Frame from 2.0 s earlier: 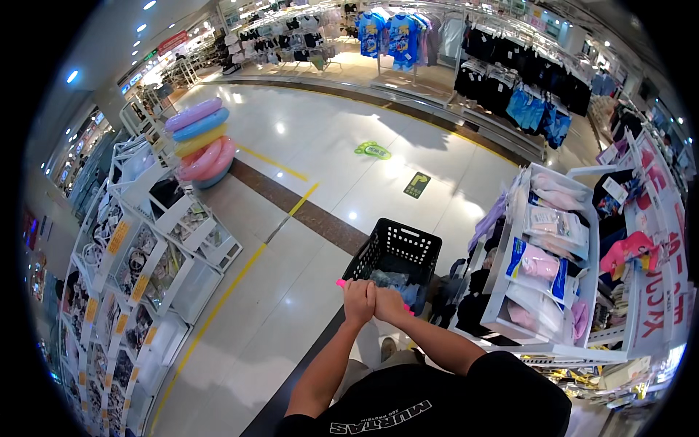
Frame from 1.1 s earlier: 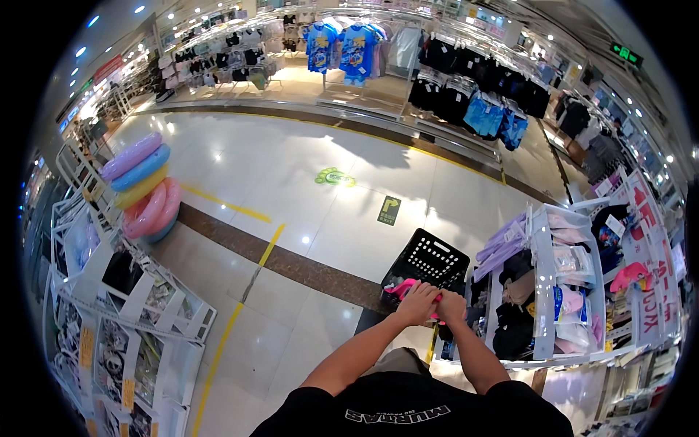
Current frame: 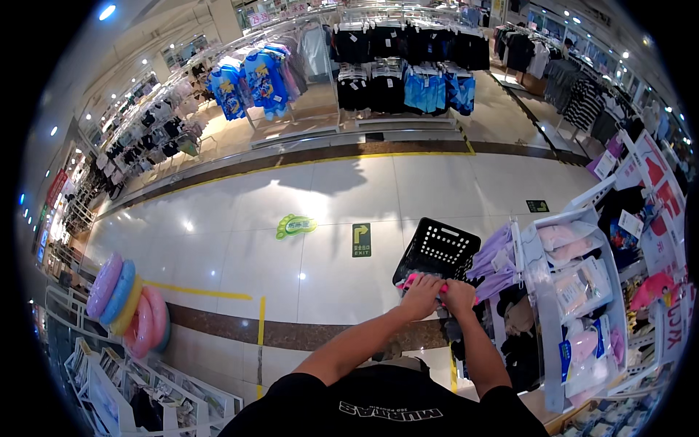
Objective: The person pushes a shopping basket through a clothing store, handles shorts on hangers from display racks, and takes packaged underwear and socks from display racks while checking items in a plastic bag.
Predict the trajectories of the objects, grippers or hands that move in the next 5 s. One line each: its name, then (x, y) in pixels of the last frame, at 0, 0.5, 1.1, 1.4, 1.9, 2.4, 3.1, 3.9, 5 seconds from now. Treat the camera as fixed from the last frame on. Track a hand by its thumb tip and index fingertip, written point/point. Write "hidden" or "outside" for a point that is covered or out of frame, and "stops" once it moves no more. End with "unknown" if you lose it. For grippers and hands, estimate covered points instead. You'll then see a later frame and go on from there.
black shopping basket with pink handle: (437, 258) (451, 224) (475, 195) (499, 200) (529, 205) (543, 196) (545, 169) (569, 172) (590, 158)
left hand: (438, 303)/(443, 284) (445, 256)/(451, 239) (458, 222)/(470, 211) (473, 216)/(483, 210) (500, 203)/(508, 199) (515, 198)/(518, 195) (529, 203)/(529, 202) (553, 188)/(549, 186) (577, 178)/(575, 179)
right hand: (441, 292)/(447, 290) (450, 248)/(455, 250) (464, 223)/(469, 223) (473, 221)/(479, 224) (502, 208)/(504, 211) (521, 203)/(526, 203) (533, 214)/(535, 214) (555, 192)/(559, 193) (581, 182)/(582, 183)

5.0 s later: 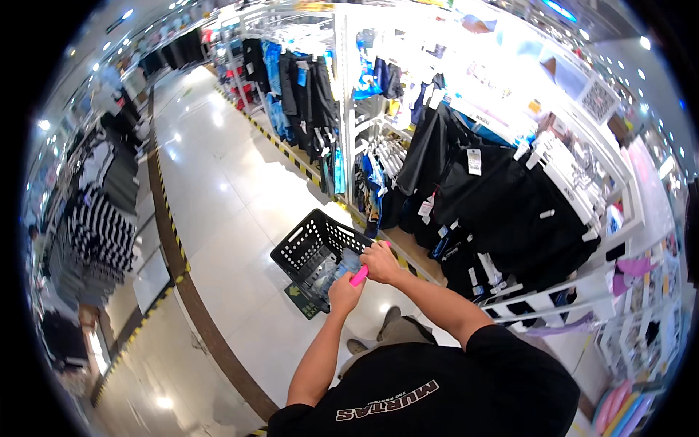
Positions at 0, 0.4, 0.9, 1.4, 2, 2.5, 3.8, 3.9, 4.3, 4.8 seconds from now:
black shopping basket with pink handle: (322, 259) (311, 230) (311, 208) (310, 204) (309, 212) (312, 213) (357, 184) stops
black shorts with white tag on hanger: (529, 224) (529, 224) (529, 224) (529, 224) (533, 222) (545, 223) (497, 337) (498, 341) (455, 299) (434, 309)
left hand: (366, 282)/(357, 282) (332, 263)/(324, 265) (302, 248)/(294, 250) (317, 234)/(314, 228) (332, 219)/(335, 211) (339, 212)/(339, 202) (410, 316)/(426, 314) (415, 311)/(427, 310) (462, 260)/(457, 274) (453, 278)/(459, 278)
right hand: (365, 269)/(369, 267) (333, 253)/(335, 249) (333, 236)/(327, 217) (479, 287)/(482, 288) (569, 219)/(584, 212) (590, 224)/(603, 223) (574, 306)/(566, 294) (573, 303)/(566, 292) (496, 244)/(503, 248) (474, 237)/(485, 244)

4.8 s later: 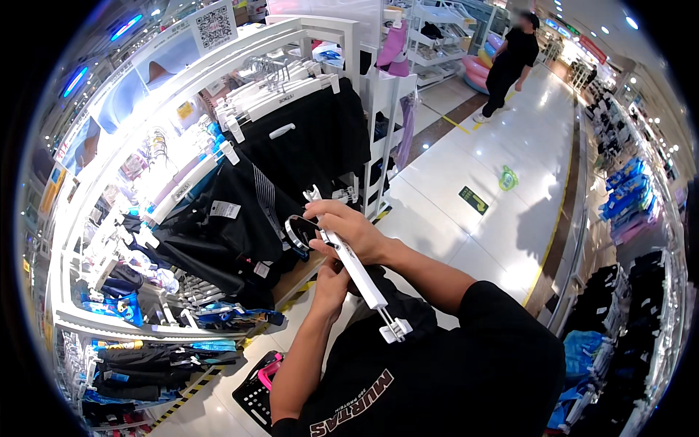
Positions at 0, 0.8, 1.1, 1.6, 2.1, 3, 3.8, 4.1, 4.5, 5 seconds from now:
black shopping basket with pink handle: (260, 389) (260, 389) (260, 389) (260, 389) (260, 389) (246, 406) (238, 428) (225, 431) (212, 429) (194, 433)
black shorts with white tag on hanger: (384, 290) (349, 279) (358, 274) (351, 266) (353, 265) (308, 155) stops
left hand: (352, 266)/(351, 257) (341, 281)/(344, 281) (353, 284)/(357, 283) (316, 289)/(324, 290) (300, 289)/(312, 287) (265, 367)/(251, 367) (248, 393)/(242, 392) (238, 408)/(237, 414) (231, 423)/(233, 429) (226, 433)/outside
right hand: (316, 245)/(326, 233) (315, 183)/(333, 182) (325, 175)/(343, 175) (340, 175)/(356, 174) (355, 160)/(367, 159) (314, 100)/(307, 90) (315, 211)/(310, 195) (317, 279)/(311, 271) (277, 319)/(274, 313) (234, 362)/(233, 357)

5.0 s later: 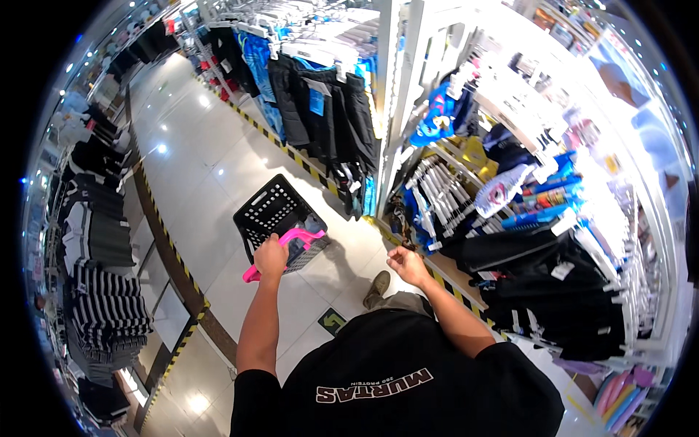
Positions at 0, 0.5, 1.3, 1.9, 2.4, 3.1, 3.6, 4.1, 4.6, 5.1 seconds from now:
black shopping basket with pink handle: (280, 222) (271, 203) (250, 178) stops
black shorts with blue tag on hanger: (322, 113) (322, 113) (337, 109) (326, 106) (337, 146) (353, 199) (372, 226) (295, 239) (288, 248) (289, 249)
left hand: (285, 245)/(276, 244) (266, 225)/(257, 224) (253, 184)/(248, 181) (245, 171)/(240, 157) (252, 149)/(262, 143) (241, 237)/(260, 222) (267, 217)/(277, 215) (263, 168)/(274, 181) (267, 169)/(286, 179) (276, 181)/(286, 186)
right hand: (390, 262)/(393, 257) (370, 245)/(373, 241) (333, 66)/(338, 49) (326, 70)/(332, 55) (328, 101)/(350, 96) (357, 107)/(382, 106) (383, 123)/(394, 117) (257, 150)/(266, 130) (241, 166)/(250, 160) (241, 168)/(247, 161)

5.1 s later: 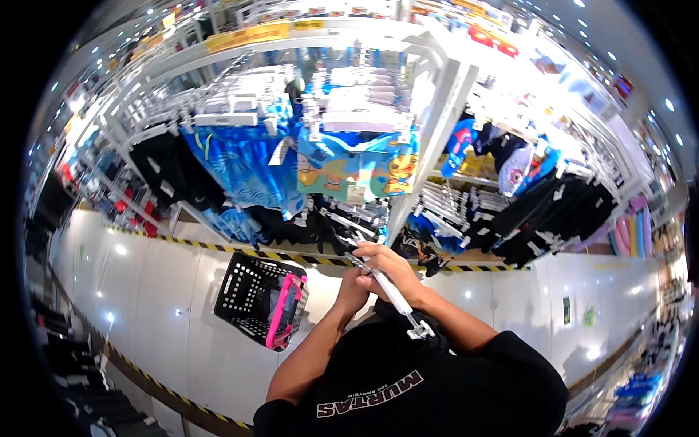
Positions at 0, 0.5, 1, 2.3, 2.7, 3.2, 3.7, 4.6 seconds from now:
black shopping basket with pink handle: (260, 299) (260, 299) (257, 302) (235, 293) (224, 285) (205, 272) (199, 268) (158, 247)
black shorts with blue tag on hanger: (395, 326) (398, 282) (347, 185) (330, 186) (331, 181) (338, 191) stops
left hand: (371, 274)/(380, 273) (330, 275)/(332, 276) (288, 309)/(278, 304) (256, 288)/(250, 292) (242, 285)/(234, 287) (213, 278)/(208, 282) (189, 273)/(186, 281) (160, 250)/(157, 250)
right hand: (361, 281)/(368, 270) (385, 207)/(397, 200) (373, 128)/(371, 112) (373, 134)/(369, 113) (373, 137)/(367, 117) (396, 134)/(402, 118) (257, 230)/(260, 221) (87, 207)/(82, 194)

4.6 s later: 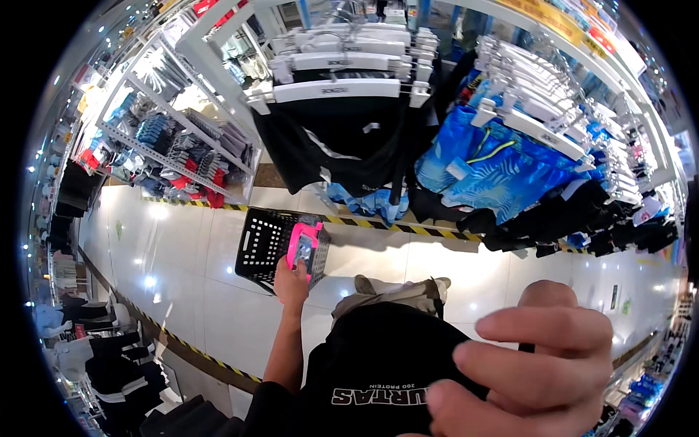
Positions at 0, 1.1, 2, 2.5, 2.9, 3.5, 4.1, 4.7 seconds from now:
black shopping basket with pink handle: (281, 250) (269, 253) stops
black swim trunks on hanger: (333, 142) (318, 149) (402, 205) (426, 182) (433, 198) (469, 187) (511, 283) (499, 280)
left hand: (301, 263)/(291, 261) (283, 258)/(273, 250) (318, 236)/(322, 238) (340, 225)/(330, 206) (330, 214)/(337, 205) (360, 276)/(362, 258) (391, 265)/(388, 235) (400, 269)/(408, 269)
right hand: (428, 403)/(439, 409) (347, 106)/(347, 90) (454, 204)/(473, 190) (502, 202)/(517, 183) (512, 205)/(522, 191) (524, 204)/(534, 195) (587, 212)/(558, 211) (566, 192)/(529, 198)

